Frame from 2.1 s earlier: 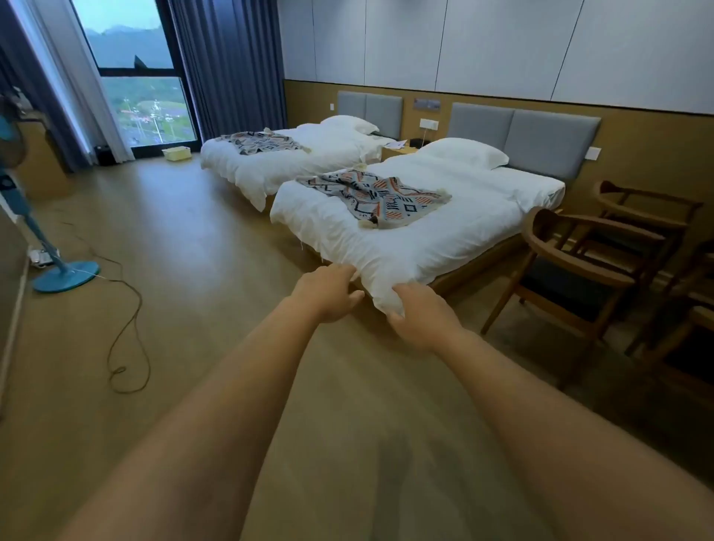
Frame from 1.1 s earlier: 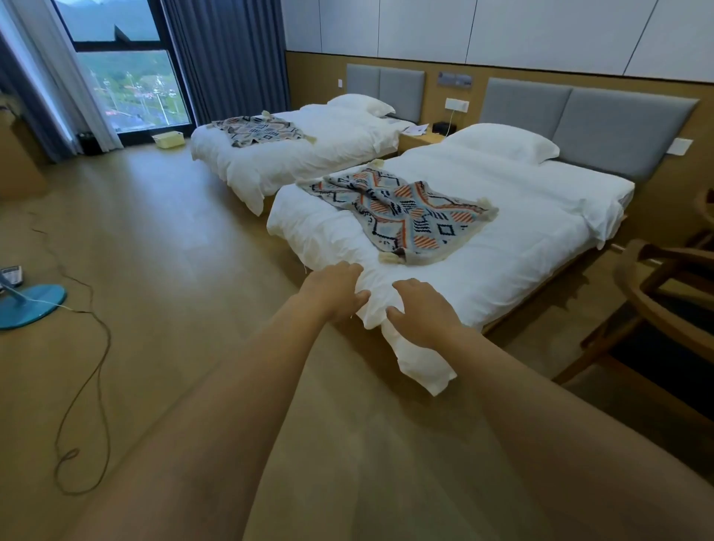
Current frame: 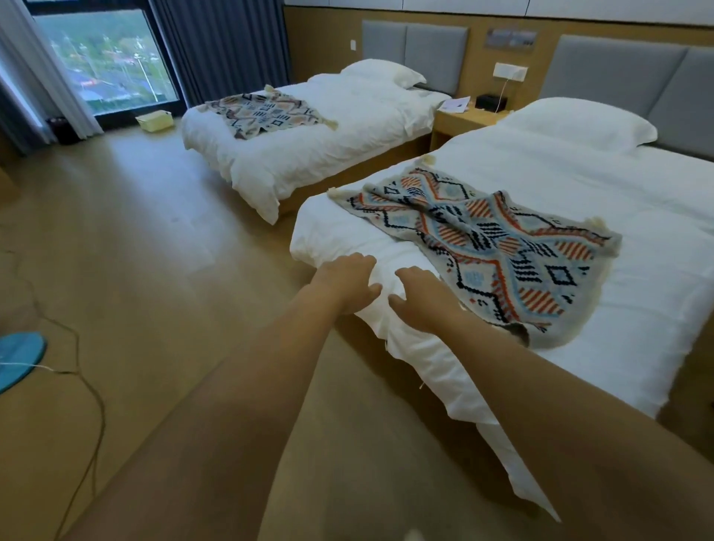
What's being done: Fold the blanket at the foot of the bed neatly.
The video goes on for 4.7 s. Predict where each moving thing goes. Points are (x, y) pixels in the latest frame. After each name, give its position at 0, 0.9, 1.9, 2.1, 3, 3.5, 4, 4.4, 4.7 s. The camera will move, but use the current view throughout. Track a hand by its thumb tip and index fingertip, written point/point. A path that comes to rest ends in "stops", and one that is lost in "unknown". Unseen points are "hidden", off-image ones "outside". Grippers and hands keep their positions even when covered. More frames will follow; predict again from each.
patterned knit blanket with tassels: (480, 240) (480, 240) (480, 240) (480, 240) (480, 240) (480, 240) (480, 240) (480, 240) (447, 249)
left hand: (382, 281)/(372, 258) (358, 172)/(361, 167) (375, 189)/(379, 189) (365, 185)/(367, 186) (384, 153)/(389, 154) (395, 159)/(402, 161) (394, 161)/(401, 163) (406, 167)/(413, 164) (415, 167)/(414, 171)
right hand: (388, 291)/(397, 270) (367, 183)/(377, 179) (386, 193)/(396, 195) (376, 187)/(385, 189) (374, 160)/(381, 164) (384, 163)/(392, 169) (375, 165)/(382, 171) (375, 172)/(379, 179) (373, 174)/(377, 180)

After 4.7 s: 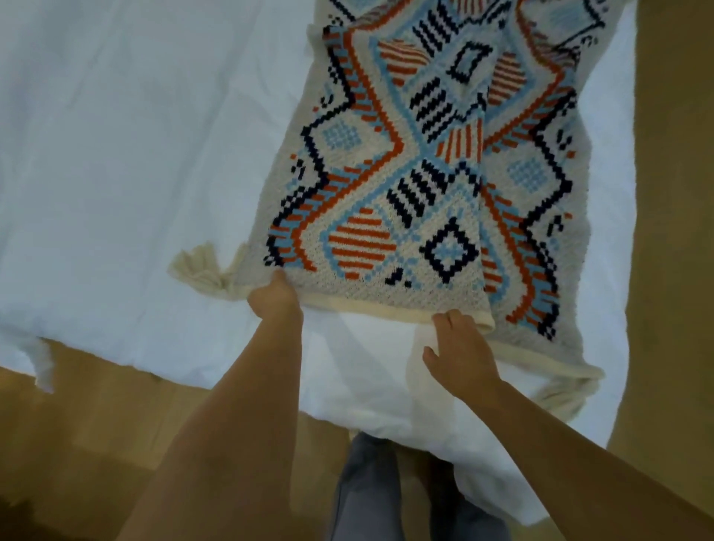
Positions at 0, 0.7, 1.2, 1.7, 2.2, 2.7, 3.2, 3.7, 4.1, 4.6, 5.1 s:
patterned knit blanket with tassels: (452, 128) (438, 120) (432, 106) (447, 106) (444, 115) (437, 117) (437, 117) (437, 117) (437, 117) (437, 117) (415, 126)
left hand: (281, 269)/(271, 283) (232, 285)/(191, 275) (225, 269)/(232, 276) (173, 295)/(183, 305) (232, 298)/(230, 307) (312, 307)/(308, 324) (448, 307)/(416, 305) (681, 184)/(623, 172) (703, 92)/(668, 92) (606, 119)/(591, 119) (575, 129)/(560, 129)
right hand: (424, 338)/(433, 314) (450, 355)/(458, 326) (511, 340)/(508, 326) (535, 378)/(539, 359) (519, 392)/(516, 367) (446, 373)/(437, 336) (551, 348)/(538, 313) outside outside (680, 100)/(673, 86) (613, 106)/(608, 98)

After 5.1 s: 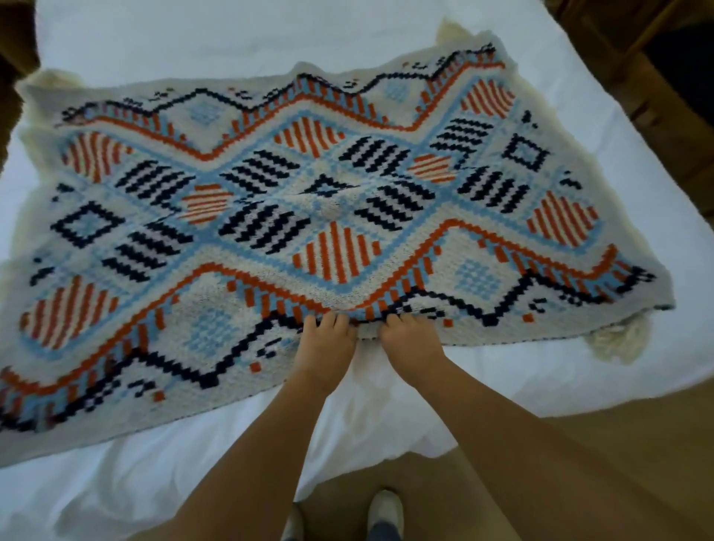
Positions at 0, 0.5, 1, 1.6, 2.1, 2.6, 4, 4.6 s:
patterned knit blanket with tassels: (321, 206) (320, 218) (317, 224) (317, 224) (343, 219) (302, 220) (240, 246) (200, 237)
left hand: (340, 336)/(342, 324) (356, 414)/(357, 396) (413, 292)/(407, 292) (610, 189)/(592, 200) (644, 211)/(622, 220) (527, 201)/(540, 206) outside outside
right hand: (400, 373)/(398, 357) (408, 395)/(414, 410) (461, 317)/(463, 317) (651, 232)/(656, 232) (640, 245)/(676, 243) (543, 246)/(543, 244) outside outside

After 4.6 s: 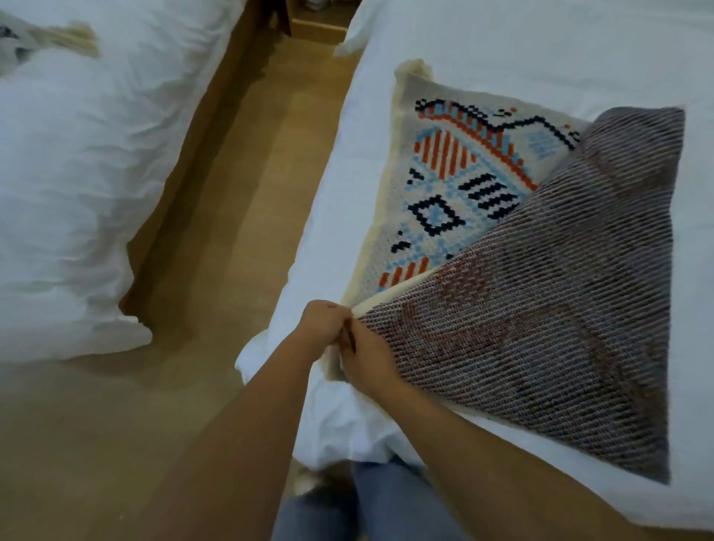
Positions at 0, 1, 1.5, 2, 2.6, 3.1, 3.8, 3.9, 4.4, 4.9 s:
patterned knit blanket with tassels: (524, 262) (503, 269) (501, 257) (501, 257) (501, 257) (507, 253) (510, 262) (511, 252) (506, 233) (508, 228)
left hand: (348, 317)/(351, 322) (372, 265)/(374, 270) (424, 213)/(427, 220) (471, 148)/(465, 155) (556, 110)/(562, 116) (610, 130)/(606, 129) (621, 139)/(609, 141) (620, 129)/(609, 129) (562, 105)/(558, 107) (562, 75)/(551, 94)
right hand: (340, 333)/(340, 326) (333, 338)/(348, 331) (380, 278)/(385, 282) (450, 205)/(453, 208) (549, 141)/(546, 146) (584, 152)/(599, 158) (601, 168)/(604, 162) (588, 138)/(592, 148) (597, 122)/(593, 107) (490, 102)/(522, 125)

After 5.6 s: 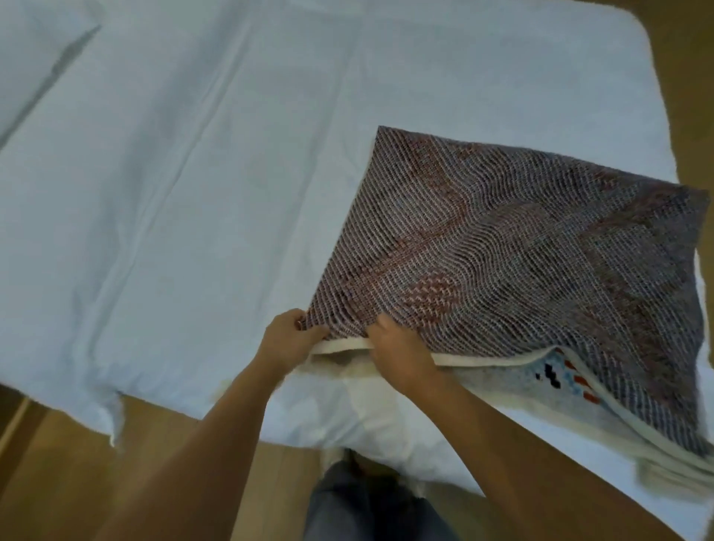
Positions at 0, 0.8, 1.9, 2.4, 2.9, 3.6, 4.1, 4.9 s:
patterned knit blanket with tassels: (508, 268) (497, 268) (521, 274) (523, 277) (528, 280) (569, 291) (572, 297) (603, 264)
left hand: (325, 327)/(315, 334) (436, 359)/(435, 356) (478, 379)/(479, 369) (459, 387)/(460, 381) (514, 405)/(517, 389) (591, 438)/(592, 432) (650, 460)/(640, 447) outside/(712, 272)
right hand: (377, 340)/(372, 334) (507, 375)/(504, 369) (618, 405)/(611, 402) (630, 448)/(634, 444) (700, 461)/(701, 461) (713, 490)/(712, 478) (711, 453)/outside outside

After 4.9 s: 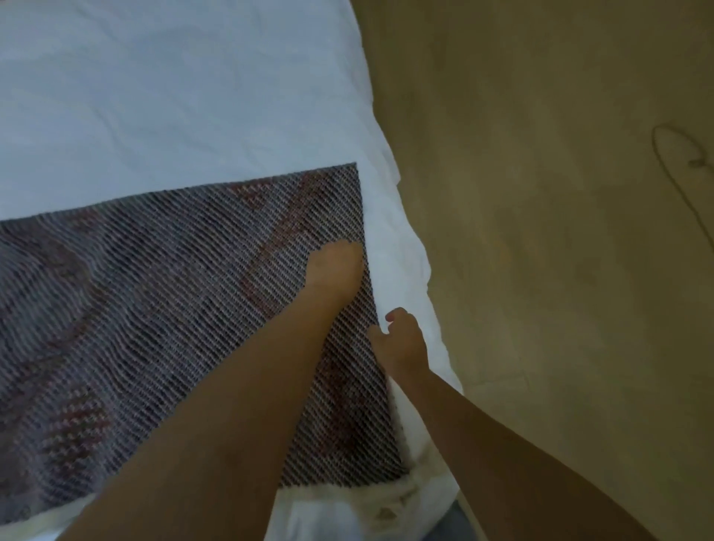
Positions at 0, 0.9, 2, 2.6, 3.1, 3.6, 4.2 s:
patterned knit blanket with tassels: (184, 323) (224, 313) (3, 378) (10, 359) (7, 354) (5, 374) outside
left hand: (354, 255)/(351, 258) (339, 235)/(351, 232) outside/(5, 249) outside outside outside outside
right hand: (372, 324)/(386, 318) (349, 373)/(359, 377) outside/(10, 391) outside outside/(3, 484) outside (73, 514)/(105, 491)

